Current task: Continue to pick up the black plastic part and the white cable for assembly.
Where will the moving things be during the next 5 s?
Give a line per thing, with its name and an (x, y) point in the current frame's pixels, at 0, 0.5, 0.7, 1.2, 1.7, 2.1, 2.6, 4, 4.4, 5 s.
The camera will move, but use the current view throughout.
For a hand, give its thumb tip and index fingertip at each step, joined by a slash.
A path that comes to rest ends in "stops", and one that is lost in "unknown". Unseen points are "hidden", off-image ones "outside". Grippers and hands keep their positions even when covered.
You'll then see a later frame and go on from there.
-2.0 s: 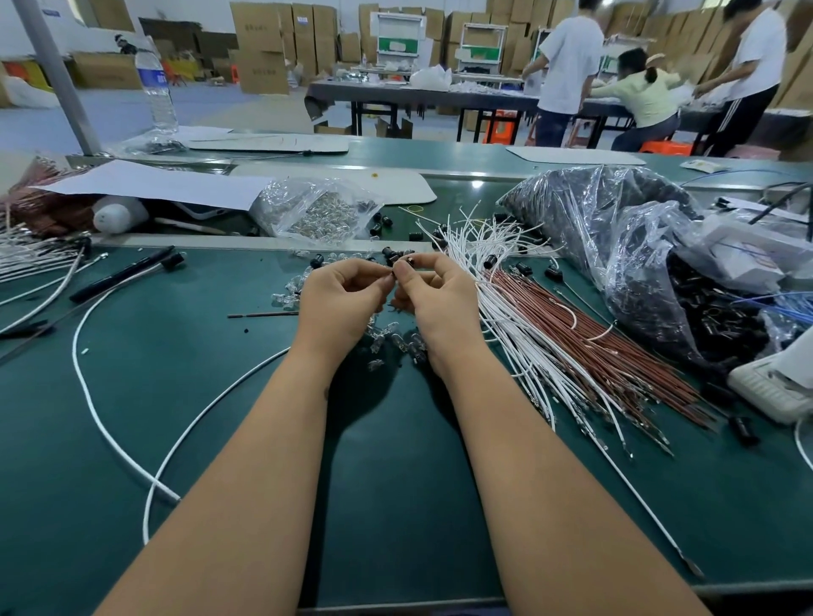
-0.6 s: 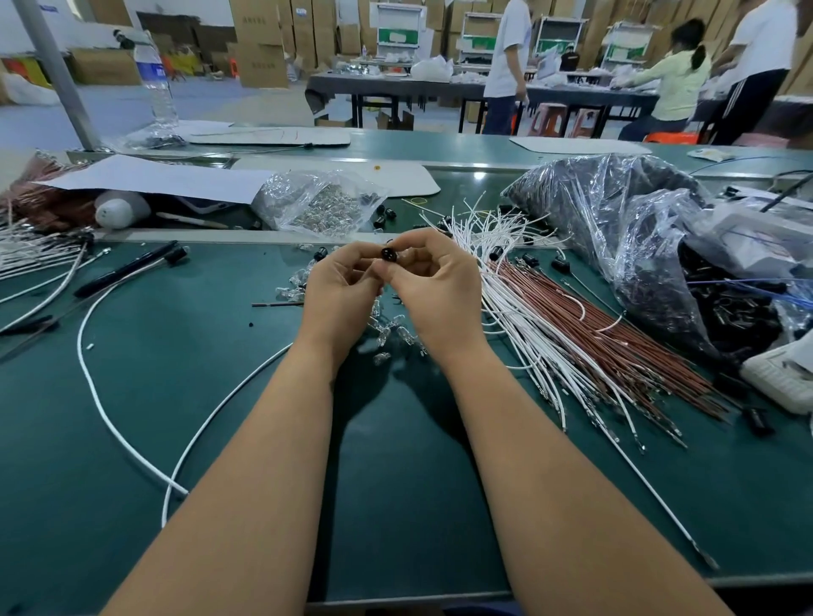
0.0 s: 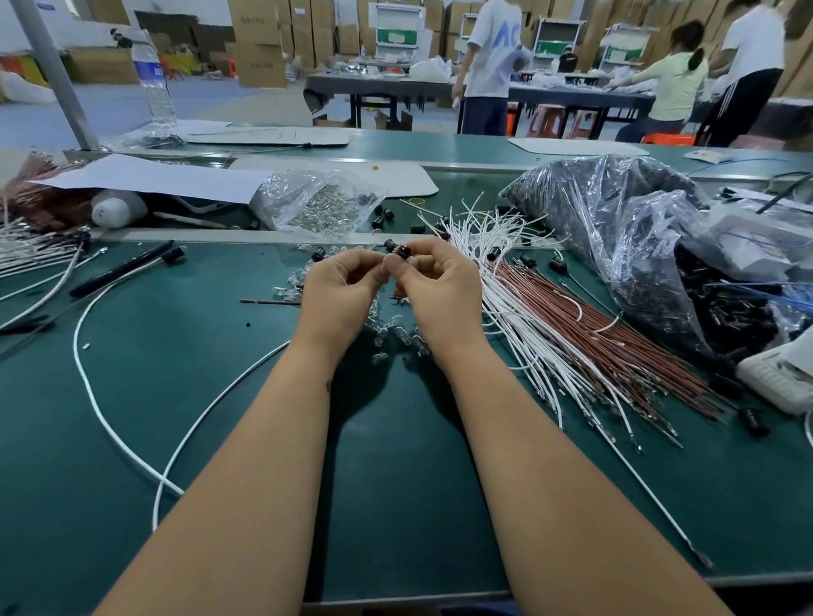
white and brown cable assembly with black socket: (258, 365) (256, 364) (256, 363) (257, 359) (257, 342) (255, 341) (258, 343) stops
left hand: (392, 264)/(396, 266) (390, 264)/(395, 268) (386, 260)/(391, 265) (379, 256)/(385, 246) (373, 270)/(391, 268) (375, 273)/(393, 275) (385, 264)/(390, 268) (390, 275)/(392, 274) (390, 274)/(392, 272) (388, 266)/(392, 272)
right hand: (386, 260)/(397, 253) (396, 246)/(408, 245) (393, 245)/(405, 242) (411, 249)/(404, 243) (422, 250)/(412, 248) (414, 258)/(410, 256) (416, 254)/(410, 253) (418, 263)/(415, 274) (418, 257)/(415, 269) (413, 248)/(412, 258)

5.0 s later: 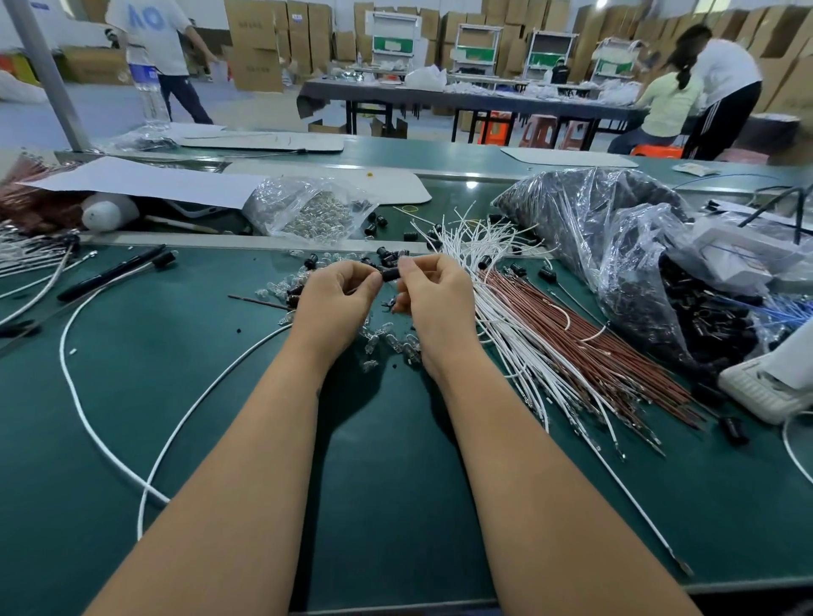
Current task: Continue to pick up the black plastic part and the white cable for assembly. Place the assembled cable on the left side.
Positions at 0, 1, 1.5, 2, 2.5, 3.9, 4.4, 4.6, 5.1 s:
white and brown cable assembly with black socket: (253, 348) (249, 352) (247, 355) (247, 358) (169, 385) (50, 354) stops
white cable: hidden hidden hidden hidden hidden (517, 354) (488, 333) (518, 297) (534, 287)
left hand: (380, 274)/(384, 281) (376, 275)/(382, 280) (379, 278)/(382, 283) (378, 271)/(383, 276) (344, 239)/(339, 265) (359, 279)/(377, 270) (376, 253)/(383, 255) (355, 242)/(359, 249) (385, 268)/(386, 275)
right hand: (405, 257)/(404, 267) (403, 265)/(403, 269) (400, 271)/(404, 282) (400, 259)/(398, 272) (411, 250)/(411, 246) (461, 300)/(461, 305) (409, 260)/(397, 257) (483, 247)/(469, 244) (416, 284)/(400, 250)

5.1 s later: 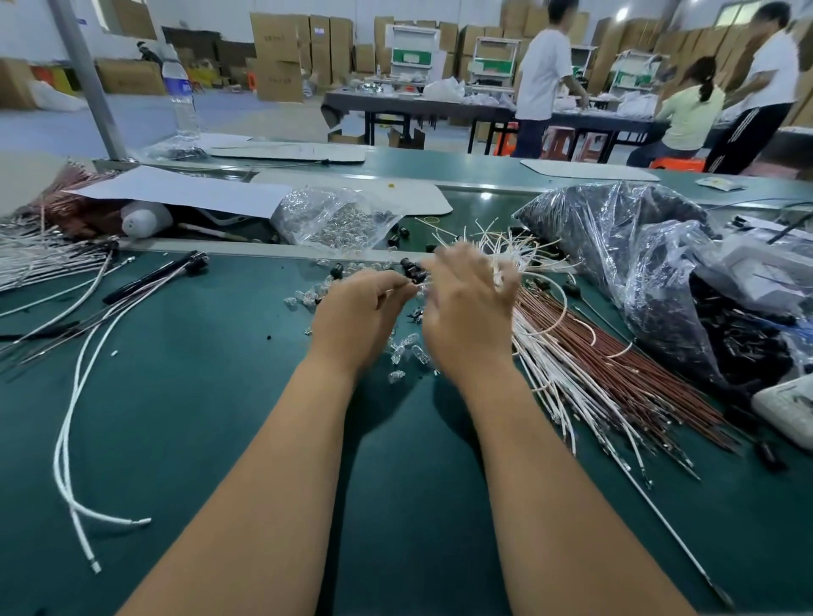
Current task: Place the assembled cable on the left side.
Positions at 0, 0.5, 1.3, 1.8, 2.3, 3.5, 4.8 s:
white cable: (559, 302) (567, 329) (560, 329) (575, 323) (554, 328) (556, 325) (548, 322)
black plastic socket: hidden hidden hidden (376, 303) (360, 261) (387, 267) (396, 273)
left hand: (410, 280)/(410, 286) (390, 271)/(382, 289) (389, 306)/(404, 274) (391, 299)/(388, 298) (369, 257)/(375, 244) (379, 273)/(383, 258) (385, 265)/(390, 286)
right hand: (441, 296)/(425, 262) (471, 272)/(458, 274) (469, 264)/(453, 264) (441, 280)/(427, 269) (429, 274)/(423, 272) (423, 273)/(415, 274) (419, 280)/(406, 262)

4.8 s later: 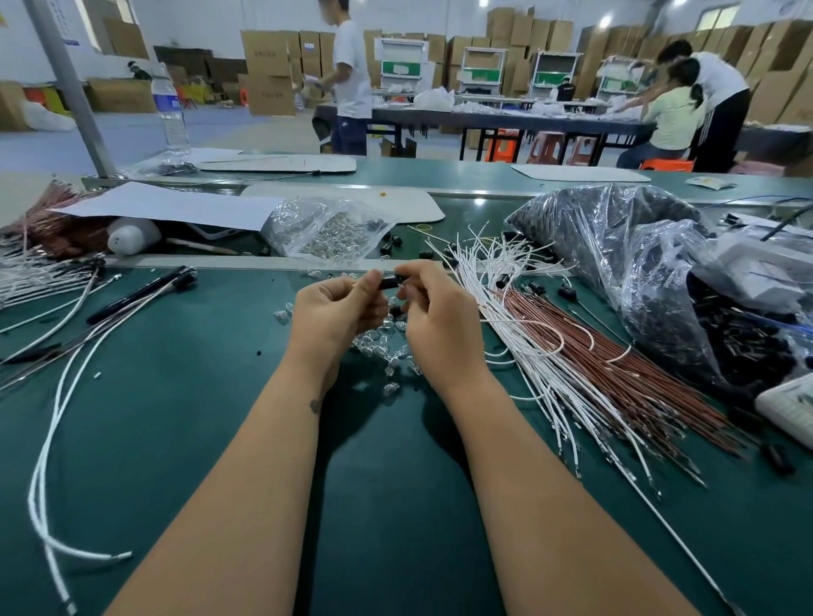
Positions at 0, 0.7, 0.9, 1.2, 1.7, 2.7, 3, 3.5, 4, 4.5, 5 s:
white cable: (546, 326) (477, 317) (412, 284) (312, 270) (227, 384) (200, 423) (204, 424) (205, 433) (198, 443) (192, 448) (196, 465)
black plastic socket: (389, 282) (406, 285) (402, 282) (450, 267) (411, 283) (401, 287) (403, 288) (411, 284) (399, 275) (406, 281) (407, 286)
left hand: (376, 274)/(382, 295) (288, 296)/(274, 253) (377, 286)/(392, 281) (272, 297)/(284, 279) (358, 283)/(371, 286) (385, 288)/(391, 289) (389, 292)/(393, 292) (396, 290)/(399, 288) (384, 277)/(389, 277) (390, 285)/(395, 288) (394, 294)/(396, 293)
right hand: (412, 288)/(398, 270) (408, 288)/(409, 283) (412, 291)/(405, 282) (457, 271)/(456, 274) (414, 284)/(414, 284) (420, 280)/(410, 279) (417, 284)/(414, 286) (428, 280)/(421, 284) (422, 275)/(415, 266) (423, 275)/(419, 278) (421, 278)/(420, 286)

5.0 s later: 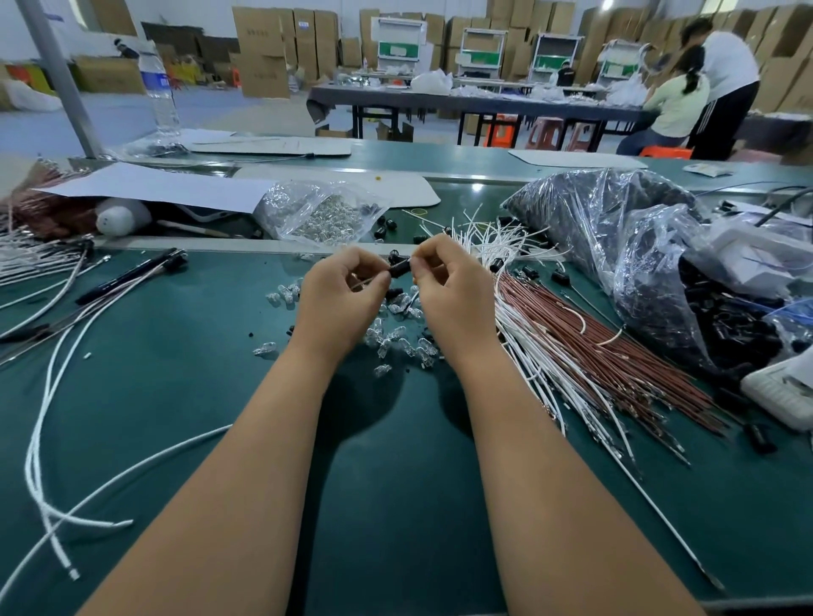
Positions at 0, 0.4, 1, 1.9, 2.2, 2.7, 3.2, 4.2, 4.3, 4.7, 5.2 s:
white cable: (188, 443) (182, 472) (174, 475) (209, 444) (207, 452) (202, 458) (201, 461) (200, 451) (195, 454) (198, 453) (219, 438)
black plastic socket: (399, 268) (394, 267) (399, 266) (413, 262) (411, 264) (415, 263) (406, 267) (412, 257) (410, 256) (422, 249) (394, 257)
left hand: (386, 276)/(388, 275) (381, 275)/(387, 271) (382, 273)/(392, 267) (380, 269)/(384, 272) (378, 267)/(386, 272) (384, 265)/(396, 268) (386, 271)/(395, 274) (382, 263)/(389, 271) (381, 264)/(388, 273) (386, 263)/(391, 272) (380, 265)/(406, 252)
right hand: (413, 260)/(412, 268) (411, 264)/(403, 263) (403, 263)/(401, 259) (398, 266)/(397, 266) (395, 267)/(392, 269) (397, 265)/(393, 267) (384, 272)/(385, 275) (389, 257)/(397, 266) (389, 255)/(397, 266) (403, 245)/(408, 261) (378, 266)/(400, 278)

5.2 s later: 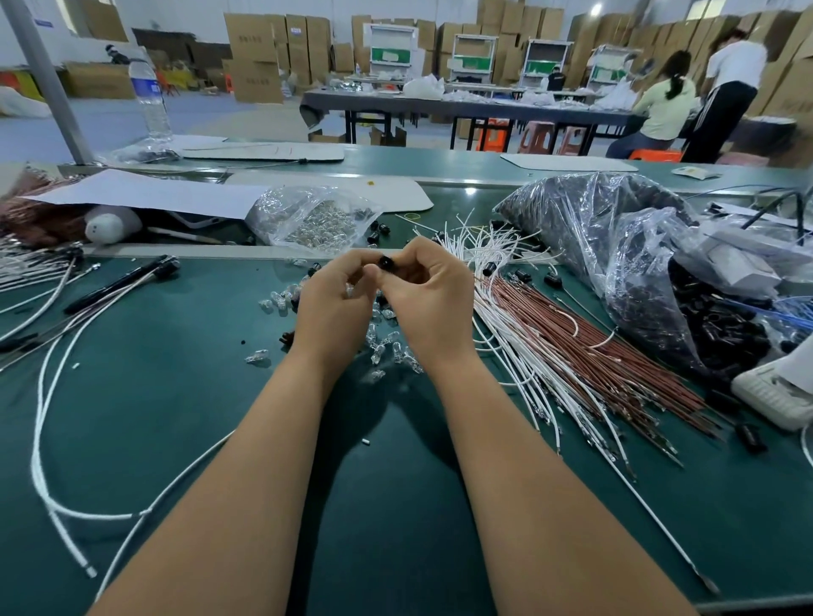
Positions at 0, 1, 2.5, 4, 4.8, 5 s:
white cable: (211, 448) (381, 340) (289, 389) stops
black plastic socket: (386, 263) (412, 289) (381, 275) (382, 272) (399, 272) (386, 273)
thin brown wire: hidden (577, 334) (512, 312) (471, 305) (381, 268) (372, 272)
left hand: (372, 271)/(398, 259) (396, 285)/(404, 276) (369, 270)/(371, 270) (370, 269)/(380, 261) (335, 267)/(345, 256) (362, 270)/(366, 262)
right hand: (371, 272)/(393, 284) (525, 284)/(518, 273) (442, 267)/(427, 266) (392, 279)/(385, 265) (400, 274)/(397, 268) (390, 276)/(385, 269)

